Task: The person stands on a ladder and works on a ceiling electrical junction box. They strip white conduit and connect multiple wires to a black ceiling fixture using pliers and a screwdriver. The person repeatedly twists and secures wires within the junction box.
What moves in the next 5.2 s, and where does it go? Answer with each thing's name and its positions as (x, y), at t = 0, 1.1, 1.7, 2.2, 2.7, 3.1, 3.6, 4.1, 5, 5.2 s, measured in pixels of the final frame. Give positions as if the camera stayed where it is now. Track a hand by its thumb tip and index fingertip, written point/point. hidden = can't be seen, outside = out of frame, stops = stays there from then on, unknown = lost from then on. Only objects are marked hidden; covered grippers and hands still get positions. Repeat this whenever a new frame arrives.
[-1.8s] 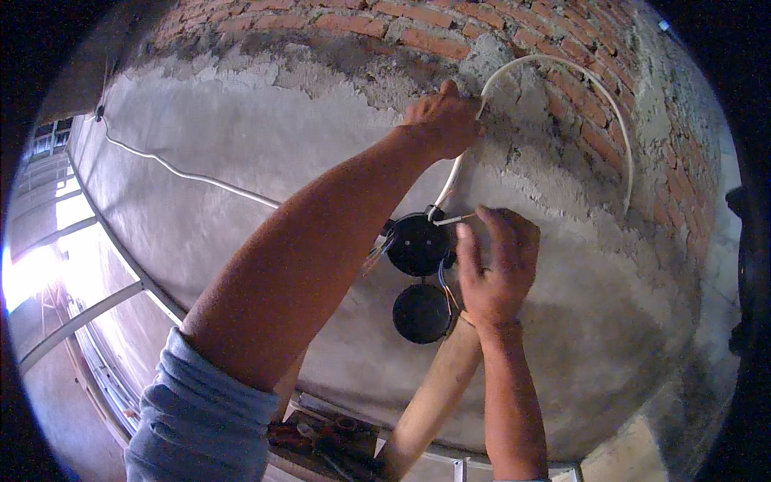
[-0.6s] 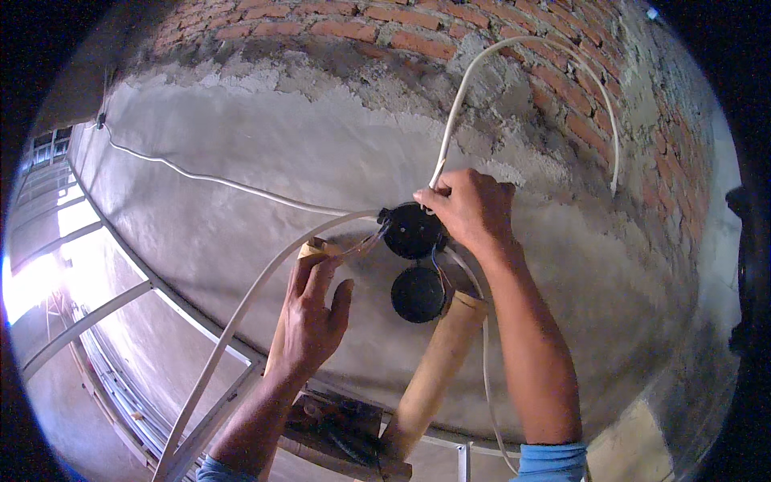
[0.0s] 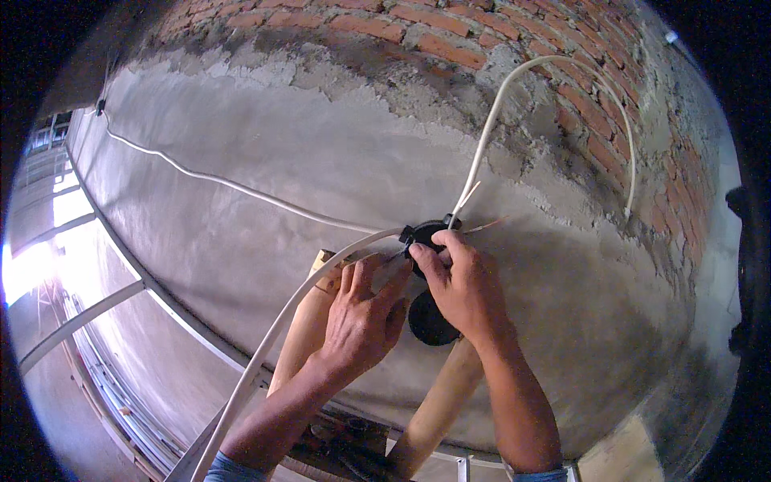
long white cable: (279, 323) (228, 292) (237, 280) (240, 279) (235, 288) (235, 292) (241, 286) (240, 290) (250, 345) (267, 359)
left hand: (396, 301)/(404, 266) (316, 223)/(331, 230) (315, 223)/(326, 227) (314, 225)/(326, 233) (317, 225)/(328, 227) (317, 226)/(327, 231) (312, 229)/(323, 233) (315, 230)/(328, 234) (343, 227)/(353, 242) (346, 221)/(359, 239)
right hand: (416, 250)/(435, 236) (434, 260)/(429, 250) (445, 274)/(449, 260) (445, 268)/(446, 256) (428, 264)/(418, 264) (395, 281)/(414, 293) (412, 284)/(406, 290) (426, 285)/(430, 263) (480, 253)/(485, 246) (492, 250)/(493, 244)

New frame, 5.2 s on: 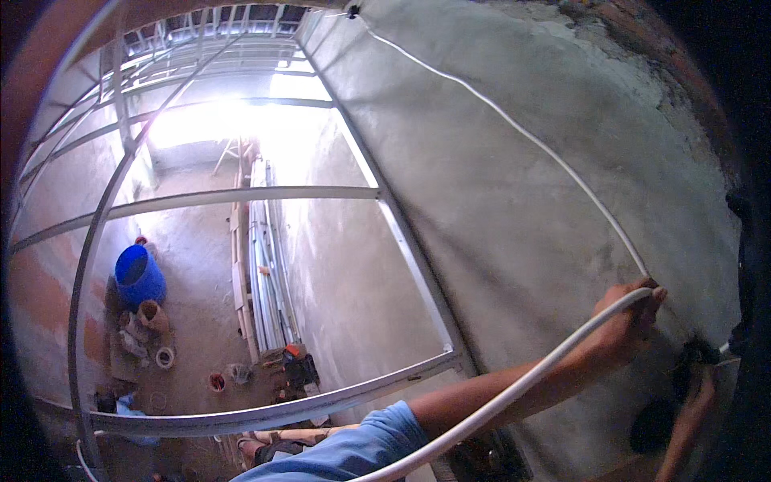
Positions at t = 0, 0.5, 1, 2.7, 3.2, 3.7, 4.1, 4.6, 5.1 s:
long white cable: (530, 377) (546, 382) (532, 338) (552, 324) (561, 318) (571, 320) (580, 306) (569, 315) (571, 315)
long sagging white cable: outside outside outside outside outside (625, 479) outside stops
left hand: (657, 288)/(649, 307) (660, 292)/(655, 303) (613, 372)/(623, 340) (668, 348)/(669, 340) (672, 341)/(673, 332) (664, 347)/(675, 338) (663, 336)/(676, 330) stops
right hand: (695, 376)/(697, 369) (699, 363)/(701, 357) (675, 351)/(674, 364) (677, 371)/(676, 379) (692, 377)/(686, 394) (670, 371)/(667, 367) (667, 362)/(679, 354) (678, 411)/(682, 402) (681, 405)/(679, 403)

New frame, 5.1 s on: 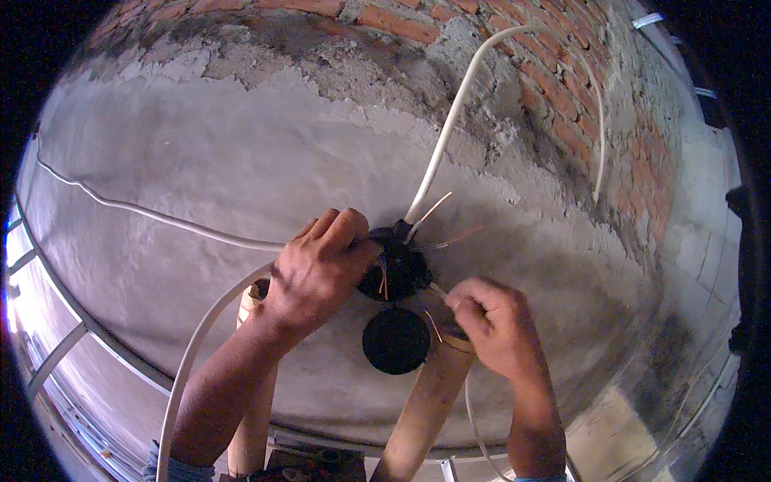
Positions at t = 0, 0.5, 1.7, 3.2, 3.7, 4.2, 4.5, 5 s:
long white cable: (196, 341) (200, 345) (204, 335) (197, 320) (195, 323) (196, 325) (193, 331) (196, 345)
long sagging white cable: (469, 404) (474, 432) (479, 409) (533, 464) (546, 465) (475, 369) (477, 379) (477, 397)
right hand: (452, 302)/(449, 301) (429, 361)/(443, 339) (377, 301)/(374, 280) (424, 285)/(434, 291) (396, 290)/(399, 272) (388, 274)/(399, 269) (394, 271)/(403, 262) (373, 296)/(391, 279)

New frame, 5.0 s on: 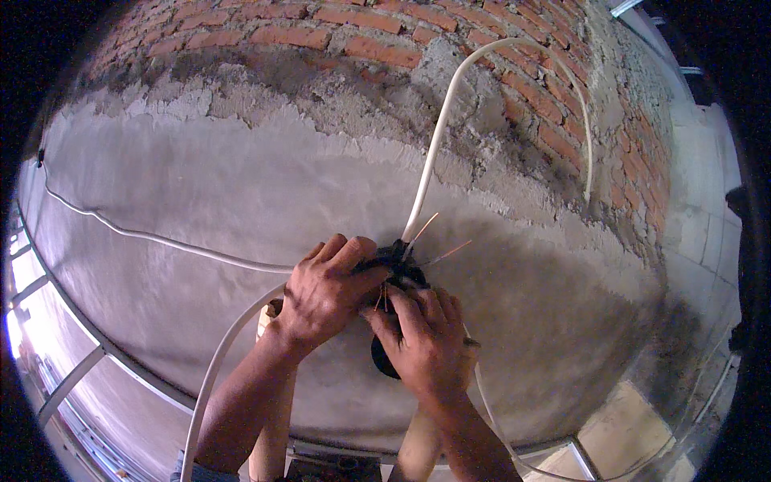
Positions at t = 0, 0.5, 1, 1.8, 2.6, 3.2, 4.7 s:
long white cable: (217, 361) (232, 371) (243, 359) (237, 351) (267, 346) (265, 345) (247, 337)
left hand: (372, 293)/(382, 272) (378, 298)/(385, 280) (380, 304)/(392, 281) (380, 296)/(388, 278) (383, 307)/(388, 283) (382, 306)/(392, 280) (376, 296)/(387, 277)
right hand: (376, 310)/(392, 294) (455, 275)/(460, 241) (428, 277)/(432, 249) (413, 306)/(417, 275) (470, 268)/(483, 233) (430, 282)/(440, 267) (436, 298)/(449, 265)

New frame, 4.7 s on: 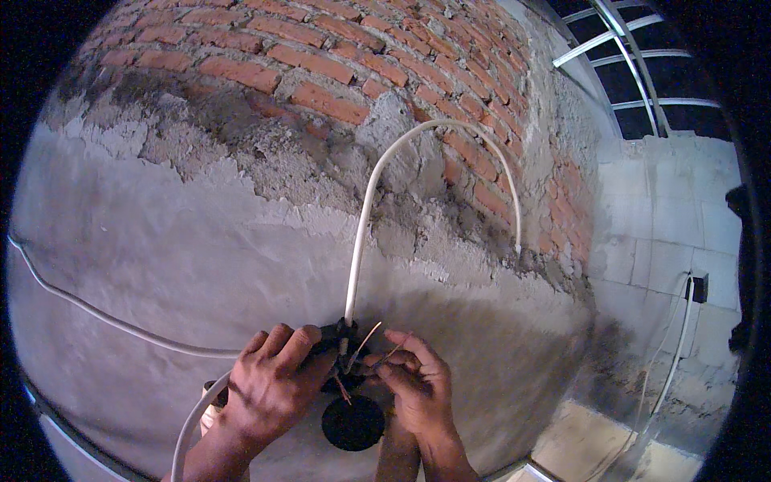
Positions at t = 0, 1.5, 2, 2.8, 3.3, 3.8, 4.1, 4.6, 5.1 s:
long white cable: (190, 424) (189, 429) (190, 432) (177, 430) (172, 426) (178, 423) (172, 425) (166, 436) (164, 445)
left hand: (320, 373)/(330, 353) (319, 370)/(333, 350) (319, 379)/(335, 351) (315, 367)/(327, 356) (306, 367)/(315, 350) (300, 361)/(305, 347) (293, 361)/(302, 344) (299, 367)/(312, 349) (302, 369)/(322, 349)
right hand: (379, 367)/(388, 332) (376, 364)/(393, 362) (382, 381)/(393, 376) (380, 398)/(349, 386) (325, 415)/(303, 398) (299, 425)/(290, 401) (314, 408)/(299, 391) (328, 387)/(320, 375) (326, 386)/(317, 376)

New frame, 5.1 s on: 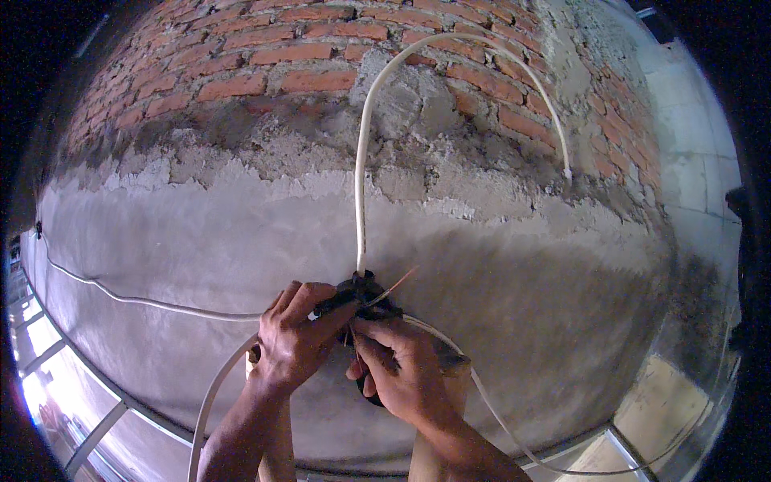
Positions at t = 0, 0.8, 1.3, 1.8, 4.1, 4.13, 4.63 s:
long white cable: (208, 398) (209, 406) (204, 420) (193, 412) (212, 395) stops
left hand: (339, 326)/(352, 304) (348, 322)/(356, 303) (352, 315)/(356, 301) (361, 302)/(371, 289) (354, 298)/(348, 294) (353, 298)/(349, 294) (355, 290)/(353, 280)
right hand: (355, 340)/(349, 332) (370, 360)/(374, 330) (371, 342)/(367, 320) (390, 311)/(388, 301) (400, 295)/(399, 283) (399, 297)/(398, 283) (372, 278)/(400, 275)

